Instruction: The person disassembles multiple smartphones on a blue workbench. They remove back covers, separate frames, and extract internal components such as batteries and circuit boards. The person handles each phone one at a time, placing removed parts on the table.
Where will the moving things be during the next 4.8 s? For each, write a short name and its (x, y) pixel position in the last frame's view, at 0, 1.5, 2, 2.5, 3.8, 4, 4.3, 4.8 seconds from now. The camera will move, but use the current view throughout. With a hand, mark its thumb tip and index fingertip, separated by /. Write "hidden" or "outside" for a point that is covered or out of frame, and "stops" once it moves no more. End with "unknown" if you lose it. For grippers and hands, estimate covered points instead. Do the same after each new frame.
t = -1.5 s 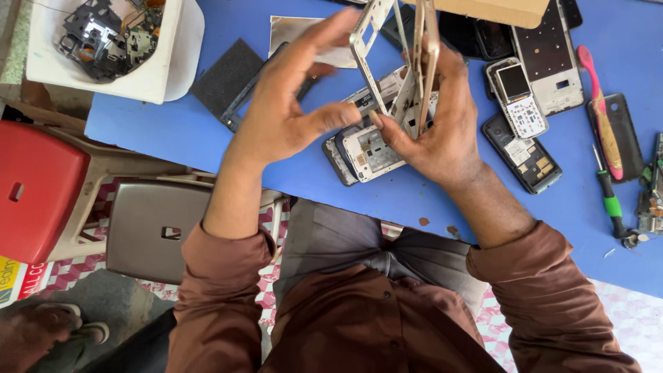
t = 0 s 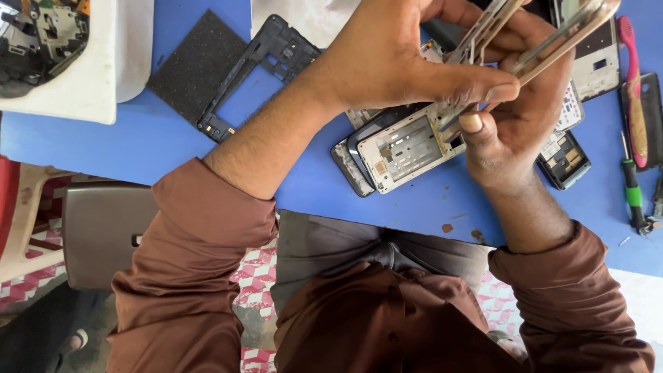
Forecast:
white open phone frame: (479, 50) (372, 34) (415, 41) stops
gold phone housings: (544, 50) (574, 69) (576, 34) (590, 51) (587, 42) (580, 54) (568, 82) (564, 74)
phone display with orange flex cable: (365, 114) (365, 114) (365, 114) (365, 114) (443, 75) (433, 78) (433, 81) (435, 84)
left hand: (495, 102)/(507, 4) (356, 49)/(321, 11) (389, 68)/(382, 38) (373, 52)/(374, 44) (412, 94)/(407, 80) (399, 79)/(400, 76) (385, 62)/(393, 55) (380, 81)/(391, 74)
right hand: (466, 127)/(515, 21) (635, 107)/(616, 10) (558, 83)/(593, 0) (587, 83)/(604, 4) (560, 64)/(606, 9) (554, 68)/(597, 23) (541, 80)/(576, 43) (539, 75)/(570, 32)

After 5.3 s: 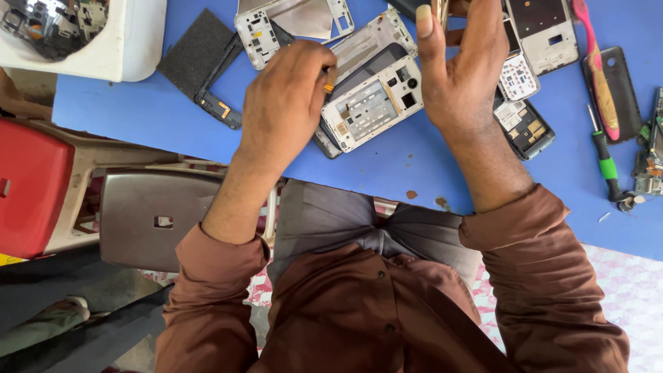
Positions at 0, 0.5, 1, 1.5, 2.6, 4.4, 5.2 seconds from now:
white open phone frame: (294, 21) (294, 21) (294, 21) (294, 21) (294, 21) (423, 12) (415, 20)
gold phone housings: (440, 12) (437, 24) (449, 42) (482, 29) (475, 39) (531, 14) (533, 27)
cream phone with exposed white back: (373, 104) (373, 104) (372, 109) (349, 96) (418, 44) (453, 4) (436, 20)
phone display with orange flex cable: (363, 46) (333, 58) stops
left hand: (326, 77)/(324, 61) (365, 156)/(338, 98) (357, 152)/(329, 95) (328, 147)/(293, 117) (318, 91)/(253, 44) (464, 26)/outside (459, 10)/outside
right hand: (425, 14)/outside (432, 19)/(444, 2) (465, 15)/outside (556, 28)/outside (444, 32)/(412, 3) (459, 11)/outside (451, 25)/outside

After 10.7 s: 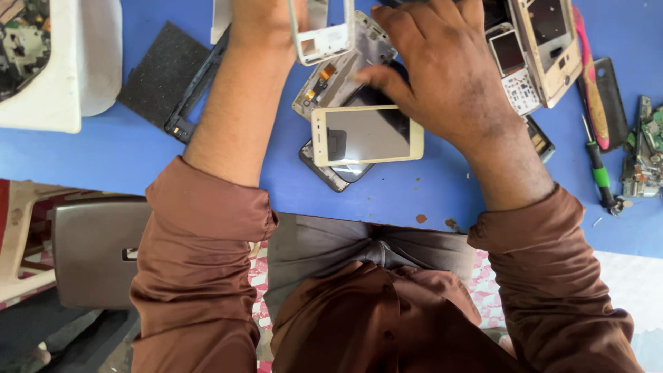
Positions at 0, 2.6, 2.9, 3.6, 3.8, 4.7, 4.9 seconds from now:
phone display with orange flex cable: (344, 70) (362, 6) (360, 11) (373, 2) outside outside outside
right hand: (362, 78)/(383, 17) outside outside (369, 10)/outside outside outside outside

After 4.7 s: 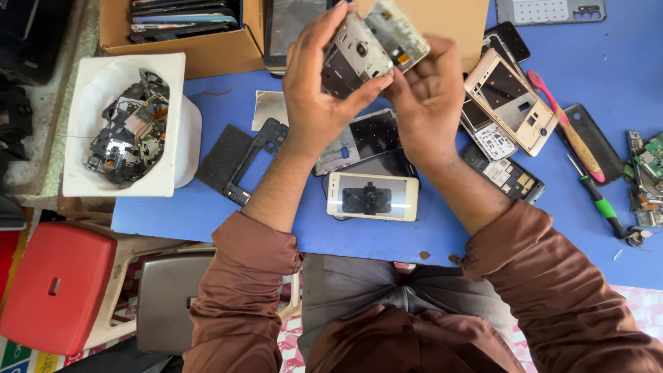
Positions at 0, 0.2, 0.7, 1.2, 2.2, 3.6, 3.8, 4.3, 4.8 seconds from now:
white open phone frame: (350, 57) (348, 54) (346, 66) (328, 76) (315, 79) (341, 66) (346, 53) (330, 69) (353, 71)
phone display with orange flex cable: (394, 36) (405, 30) (415, 17) (346, 63) (327, 72) (341, 66) (346, 53) (333, 74) (353, 80)
left hand: (388, 77)/(339, 6) (384, 72)/(337, 7) (315, 32)/(314, 7) (292, 32)/(324, 8) (274, 40)/(287, 39) (300, 40)/(316, 40) (306, 44)/(317, 34) (307, 78)/(307, 57) (329, 95)/(324, 68)
right hand: (390, 68)/(411, 41) (404, 53)/(426, 18) (432, 35)/(444, 28) (383, 78)/(382, 66) (353, 111)/(352, 65) (361, 87)/(355, 82) (367, 80)/(365, 72) (366, 88)/(374, 63) (388, 78)/(381, 65)

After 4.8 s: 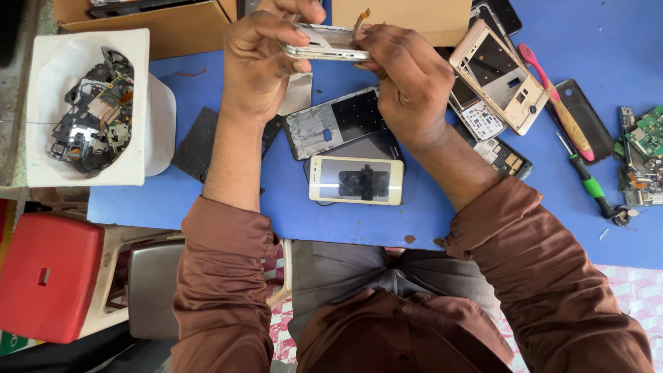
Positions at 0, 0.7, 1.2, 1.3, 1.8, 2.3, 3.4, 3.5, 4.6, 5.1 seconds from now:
white open phone frame: (331, 44) (327, 58) (335, 37) (339, 37) (350, 52) (352, 58) (359, 20) (362, 18) (337, 43) (338, 49)
phone display with orange flex cable: (331, 54) (327, 67) (336, 45) (341, 45) (351, 58) (353, 63) (359, 24) (362, 22) (337, 47) (338, 53)
left hand: (305, 72)/(298, 41) (320, 80)/(312, 62) (332, 59)/(323, 30) (337, 57)/(327, 31) (352, 64)/(343, 44) (356, 68)/(347, 46) (339, 38)/(328, 16) (331, 30)/(319, 16) (345, 50)/(331, 36) (351, 56)/(339, 44)
right hand: (371, 50)/(361, 35) (346, 66)/(349, 56) (361, 50)/(366, 39) (363, 47)/(370, 37) (354, 61)/(359, 35) (362, 54)/(366, 45) (408, 11)/(414, 1) (399, 17)/outside (365, 47)/(370, 30) (361, 58)/(366, 41)

